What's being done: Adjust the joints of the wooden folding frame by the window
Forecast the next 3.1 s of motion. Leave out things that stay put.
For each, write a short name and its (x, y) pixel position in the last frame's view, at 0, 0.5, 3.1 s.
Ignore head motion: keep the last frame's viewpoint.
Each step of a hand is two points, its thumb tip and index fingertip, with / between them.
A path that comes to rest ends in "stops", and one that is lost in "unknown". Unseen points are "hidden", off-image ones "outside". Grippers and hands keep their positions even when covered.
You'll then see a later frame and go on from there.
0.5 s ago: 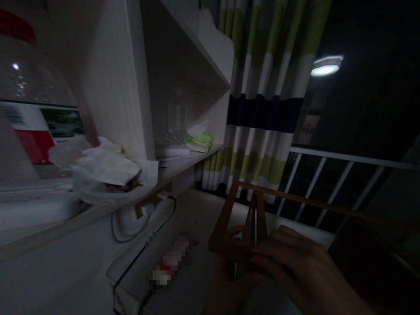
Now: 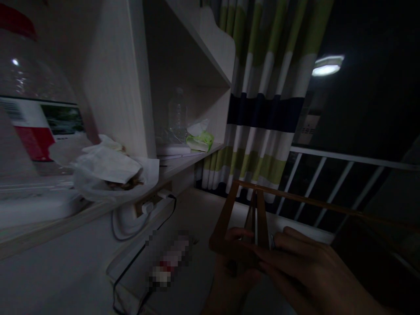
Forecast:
left hand: (261, 280)/(248, 238) (261, 274)/(260, 249) (259, 276)/(261, 253)
right hand: (267, 267)/(250, 258) (273, 274)/(249, 250) (267, 264)/(258, 278)

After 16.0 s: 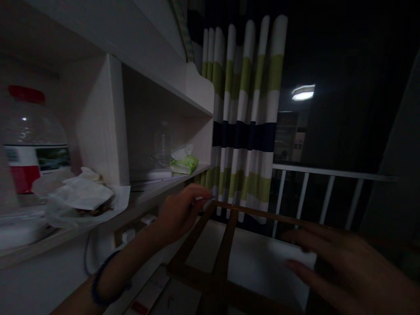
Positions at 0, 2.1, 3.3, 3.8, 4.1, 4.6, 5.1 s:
left hand: (201, 200)/(207, 199) (233, 198)/(233, 202) (230, 201)/(231, 206) (220, 197)/(223, 200) (217, 211)/(223, 208) (229, 216)/(231, 211) (229, 217)/(234, 211)

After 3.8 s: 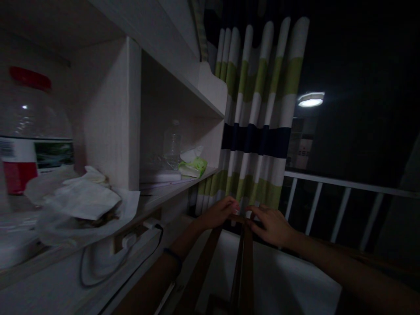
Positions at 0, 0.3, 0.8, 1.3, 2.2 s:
left hand: (235, 205)/(237, 208) (229, 219)/(235, 216) (243, 227)/(244, 221) stops
right hand: (251, 223)/(245, 213) (246, 221)/(241, 216) (246, 222)/(240, 217) (246, 223)/(240, 219) (246, 215)/(243, 219)

